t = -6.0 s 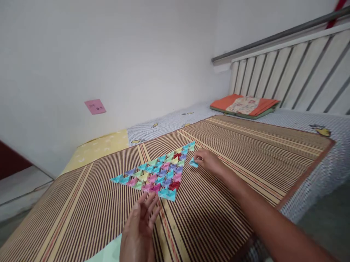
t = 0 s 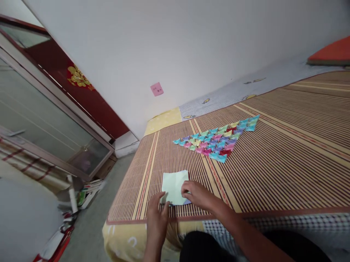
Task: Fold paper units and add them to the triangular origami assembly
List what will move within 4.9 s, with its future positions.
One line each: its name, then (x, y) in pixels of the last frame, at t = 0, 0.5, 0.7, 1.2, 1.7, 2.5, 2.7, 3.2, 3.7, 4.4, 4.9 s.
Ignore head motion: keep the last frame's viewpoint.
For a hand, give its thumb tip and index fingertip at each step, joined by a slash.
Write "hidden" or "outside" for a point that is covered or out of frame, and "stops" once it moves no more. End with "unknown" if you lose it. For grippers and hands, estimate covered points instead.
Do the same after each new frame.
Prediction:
light green paper sheet: (174, 187) (174, 186) (174, 187) (173, 185) (178, 189) (180, 191) (174, 192) (192, 161) (198, 155) (195, 150) (188, 153)
left hand: (169, 201)/(167, 193) (180, 196)/(181, 192) (185, 200)/(180, 191) (173, 188)/(175, 190) (171, 188)/(171, 171) (173, 184)/(174, 177) (167, 177)/(165, 172) (185, 157)/(186, 157) (183, 155)/(185, 160) (178, 152)/(176, 152) (188, 152)/(187, 154)
right hand: (179, 195)/(182, 196) (190, 177)/(186, 175) (188, 185)/(181, 184) (191, 182)/(185, 178) (186, 180)/(177, 173) (181, 183)/(178, 184) (179, 181)/(179, 183) (199, 149)/(199, 149) (207, 141)/(204, 140) (206, 143)/(209, 147) (201, 149)/(202, 145)

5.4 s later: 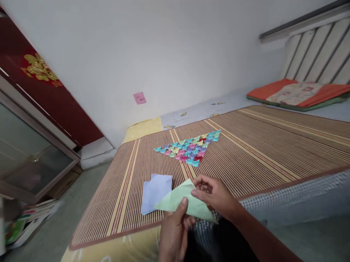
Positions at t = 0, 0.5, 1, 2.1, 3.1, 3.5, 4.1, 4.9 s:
light green paper sheet: (184, 201) (197, 239) outside outside (224, 245) (231, 235) (197, 237) (177, 231)
left hand: (189, 196)/(185, 189) (201, 228)/(194, 214) outside/(198, 233) (220, 247)/(199, 213) (209, 259)/(196, 230) outside (200, 238)/(182, 209) (180, 228)/(166, 208)
right hand: (191, 193)/(196, 192) (199, 212)/(214, 219) outside/(234, 261) (229, 240)/(226, 210) (228, 211)/(235, 225) (232, 206)/(238, 220) (219, 199)/(212, 204) (215, 226)/(226, 248)

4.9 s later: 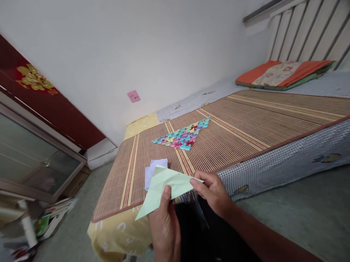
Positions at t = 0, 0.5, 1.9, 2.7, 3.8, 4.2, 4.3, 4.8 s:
light green paper sheet: (165, 186) (190, 195) (176, 185) (178, 188) (183, 190) (183, 190) (184, 191) (187, 186)
left hand: (166, 182)/(158, 175) (193, 190)/(187, 180) (179, 186)/(179, 183) (188, 187)/(184, 181) (192, 189)/(185, 184) (192, 190)/(185, 184) (193, 191)/(186, 183) (190, 192)/(192, 194)
right hand: (190, 179)/(199, 192) (184, 179)/(188, 181) (193, 197)/(192, 201) (190, 183)/(196, 189) (194, 181)/(197, 174) (194, 185)/(199, 187) (195, 183)/(200, 188) (199, 178)/(206, 184)

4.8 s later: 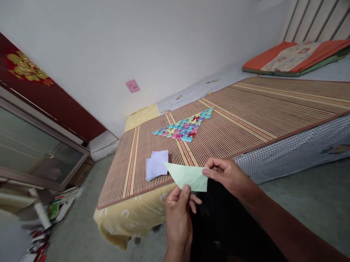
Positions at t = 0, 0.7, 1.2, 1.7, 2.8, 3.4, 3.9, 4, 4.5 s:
light green paper sheet: (188, 178) (186, 176) (188, 175) (188, 178) (191, 179) (193, 188) (194, 190) (194, 191) (198, 197)
left hand: (192, 183)/(193, 185) (186, 191)/(189, 189) (190, 186)/(175, 173) (195, 181)/(198, 180) (191, 176)/(192, 172) (193, 178)/(194, 175) (195, 181)/(195, 176) (195, 181)/(196, 176) (199, 183)/(199, 189)
right hand: (201, 169)/(207, 175) (196, 183)/(197, 183) (197, 176)/(204, 181) (196, 186)/(197, 185) (197, 176)/(206, 185) (196, 177)/(202, 182) (197, 179)/(203, 185) (196, 178)/(203, 184) (198, 177)/(200, 184)

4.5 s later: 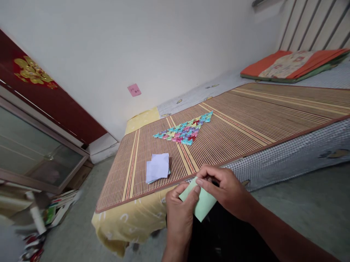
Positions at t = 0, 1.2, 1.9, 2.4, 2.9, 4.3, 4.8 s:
light green paper sheet: (199, 199) (196, 199) (197, 201) (200, 202) (205, 207) (204, 200) (204, 201)
left hand: (199, 185)/(200, 192) (193, 187)/(193, 190) (192, 187)/(191, 190) (196, 185)/(189, 184) (202, 190)/(198, 196) (196, 189)/(194, 201) (198, 193)/(200, 201)
right hand: (198, 180)/(200, 187) (198, 181)/(200, 188) (196, 184)/(198, 188) (198, 185)/(200, 191) (198, 188)/(200, 192) (198, 187)/(207, 193) (200, 187)/(206, 192)

